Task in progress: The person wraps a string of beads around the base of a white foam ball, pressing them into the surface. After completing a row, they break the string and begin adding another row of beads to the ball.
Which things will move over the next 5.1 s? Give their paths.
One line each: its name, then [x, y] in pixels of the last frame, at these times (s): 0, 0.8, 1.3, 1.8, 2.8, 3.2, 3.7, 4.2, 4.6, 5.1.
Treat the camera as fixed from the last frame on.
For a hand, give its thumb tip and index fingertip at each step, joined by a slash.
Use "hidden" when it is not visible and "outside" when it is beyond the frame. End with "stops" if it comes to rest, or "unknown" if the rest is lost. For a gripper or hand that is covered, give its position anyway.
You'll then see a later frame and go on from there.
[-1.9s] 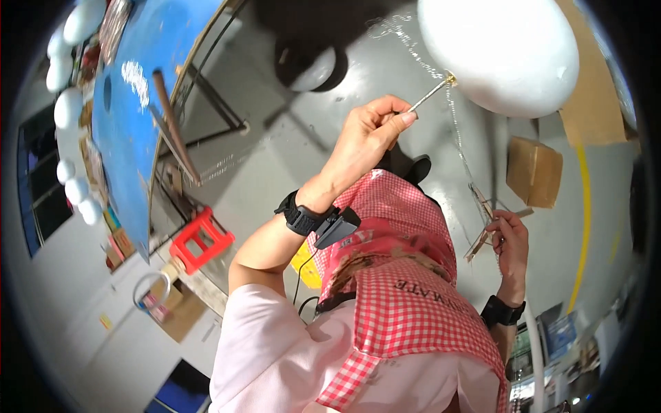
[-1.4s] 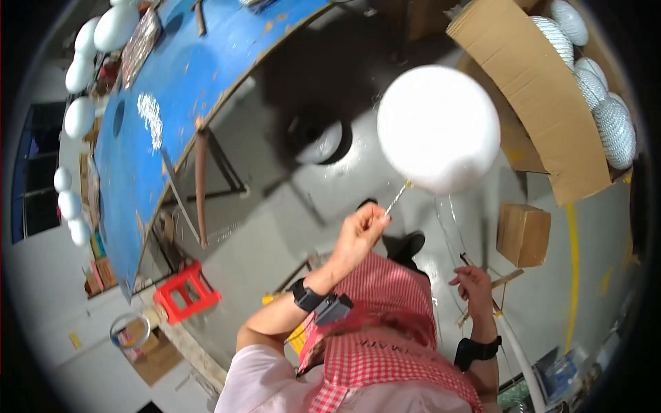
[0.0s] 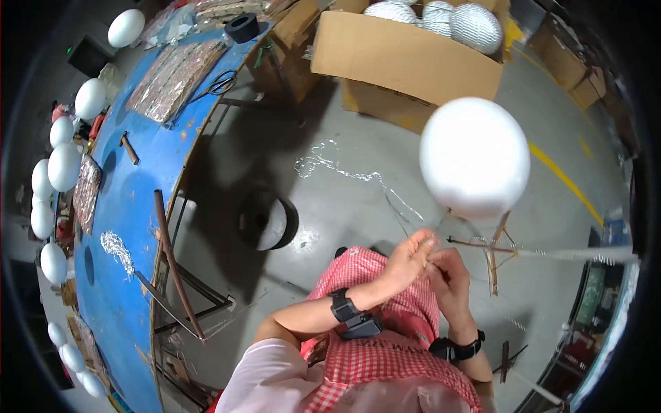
white foam ball on a metal rod: [474, 157] [484, 230] [454, 194] [414, 194] [376, 169] [402, 165] [508, 224] [440, 193] [369, 190] [392, 182]
string of silver beads: [398, 204] [412, 332] [404, 296] [468, 311] [503, 301] [428, 330] [414, 331] [424, 306] [440, 305] [463, 279]
left hand: [433, 242]/[437, 244] [415, 316]/[418, 318] [378, 320]/[383, 317] [363, 294]/[367, 295] [343, 277]/[350, 276] [359, 285]/[365, 281] [419, 325]/[427, 316] [367, 323]/[377, 315] [336, 304]/[343, 299] [346, 301]/[355, 297]
right hand: [430, 265]/[430, 264] [431, 334]/[437, 327] [497, 283]/[498, 281] [553, 279]/[534, 267] unknown

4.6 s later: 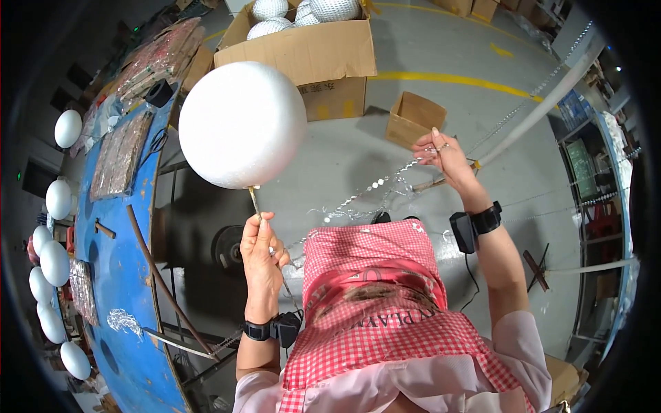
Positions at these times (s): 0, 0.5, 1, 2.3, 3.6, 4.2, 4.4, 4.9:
white foam ball on a metal rod: [242, 124] [253, 112] [290, 89] [255, 102] [293, 91] [320, 100] [294, 83] [280, 43]
string of silver beads: [362, 193] [347, 149] [357, 214] [364, 214] [352, 230] [343, 255] [337, 262] [322, 266]
left hand: [263, 220]/[270, 218] [269, 214]/[278, 211] [306, 202]/[313, 196] [275, 223]/[284, 219] [307, 211]/[315, 206] [329, 217]/[337, 213] [311, 214]/[319, 210] [293, 212]/[306, 201]
right hand: [439, 127]/[423, 140] [449, 126]/[432, 141] [400, 211]/[398, 205] [395, 183]/[395, 183] [379, 233]/[382, 230] [352, 242]/[361, 237] [366, 252]/[367, 245] [350, 248]/[347, 241]

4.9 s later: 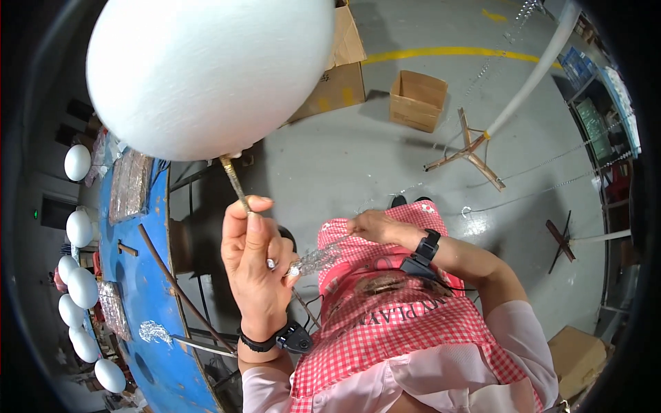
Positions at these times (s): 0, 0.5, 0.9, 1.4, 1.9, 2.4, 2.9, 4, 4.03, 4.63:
white foam ball on a metal rod: [210, 67] [146, 77] [178, 61] [193, 85] [218, 87] [284, 77] [184, 88] [217, 99] [216, 97] [228, 86]
string of silver beads: [315, 259] [280, 257] [310, 263] [309, 252] [384, 179] [326, 243] [324, 249] [356, 244] [366, 242] [300, 208]
left hand: [251, 214]/[266, 202] [208, 220]/[220, 203] [227, 214]/[241, 201] [243, 217]/[255, 206] [267, 212]/[275, 203] [312, 204]/[319, 199] [244, 227]/[254, 217] [262, 217]/[271, 209] [262, 216]/[272, 208] [269, 203]/[276, 195]
right hand: [353, 237]/[350, 231] [404, 208]/[403, 206] [362, 250]/[356, 243] [373, 181]/[373, 183] [399, 171]/[396, 173] [335, 248]/[341, 236] [409, 201]/[410, 199] [417, 143]/[422, 146] [414, 145]/[419, 148] [341, 197]/[324, 174]

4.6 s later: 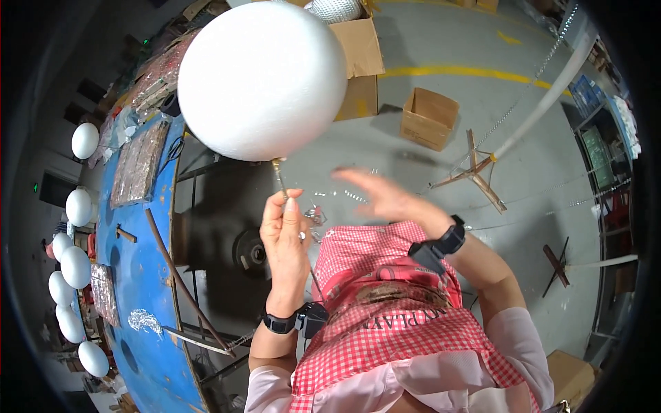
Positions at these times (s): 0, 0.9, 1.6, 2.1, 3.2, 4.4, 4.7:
white foam ball on a metal rod: [262, 81] [339, 88] [317, 98] [336, 98] [349, 96] [349, 100] [356, 104]
string of silver beads: [320, 210] [351, 240] [360, 202] [363, 202] [377, 177] [367, 173] [367, 177]
left hand: [290, 202]/[297, 195] [336, 214]/[339, 200] [333, 194]/[346, 190] [351, 197]/[365, 208] [355, 190]/[365, 196] [358, 182]/[365, 190] [360, 184]/[364, 194]
right hand: [356, 204]/[341, 179] [356, 242]/[348, 240] [374, 208]/[371, 205] [372, 202]/[369, 198] [379, 184]/[381, 183] [373, 173]/[382, 183] [375, 177]/[380, 184]

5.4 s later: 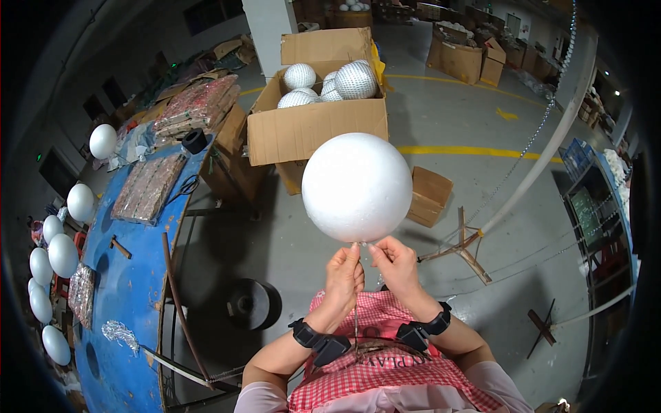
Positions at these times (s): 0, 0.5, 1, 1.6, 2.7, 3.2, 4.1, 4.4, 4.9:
white foam ball on a metal rod: [356, 187] [357, 187] [362, 185] hidden [366, 177] [364, 188] [359, 188] [363, 191] [363, 193]
string of silver beads: [368, 246] [363, 246] [362, 245] [373, 256] [363, 251] [365, 256] [389, 266] [390, 260] [380, 256]
right hand: [369, 251]/[374, 254] [366, 247]/[372, 254] [368, 246]/[373, 249] [375, 260]/[380, 260] [368, 250]/[373, 249] [367, 265]/[377, 265] [377, 265]/[382, 261] [379, 255]/[385, 257] [374, 252]/[375, 252]

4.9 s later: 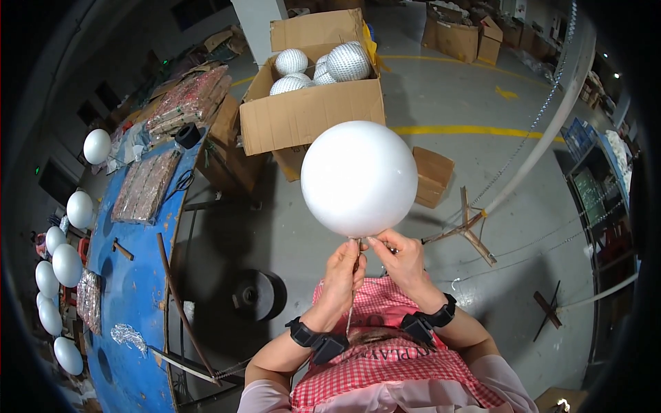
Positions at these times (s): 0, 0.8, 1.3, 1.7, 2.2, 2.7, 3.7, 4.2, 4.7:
white foam ball on a metal rod: [359, 179] [356, 178] [352, 183] [350, 183] [355, 182] [358, 191] [345, 187] [348, 191] [354, 198]
string of silver beads: [380, 245] [373, 244] [376, 241] [374, 242] [370, 244] [370, 252] [362, 248] [366, 251] [366, 257]
left hand: [348, 239]/[363, 251] [350, 238]/[365, 250] [347, 240]/[362, 251] [350, 240]/[360, 253] [347, 240]/[363, 254] [343, 246]/[361, 255] [334, 234]/[335, 250] [333, 238]/[337, 251] [333, 244]/[341, 257]
right hand: [373, 242]/[374, 241] [367, 240]/[375, 248] [377, 243]/[384, 245] [373, 245]/[378, 248] [371, 244]/[373, 250] [365, 248]/[372, 251] [381, 269]/[388, 271] [381, 259]/[385, 259] [381, 265]/[387, 265]

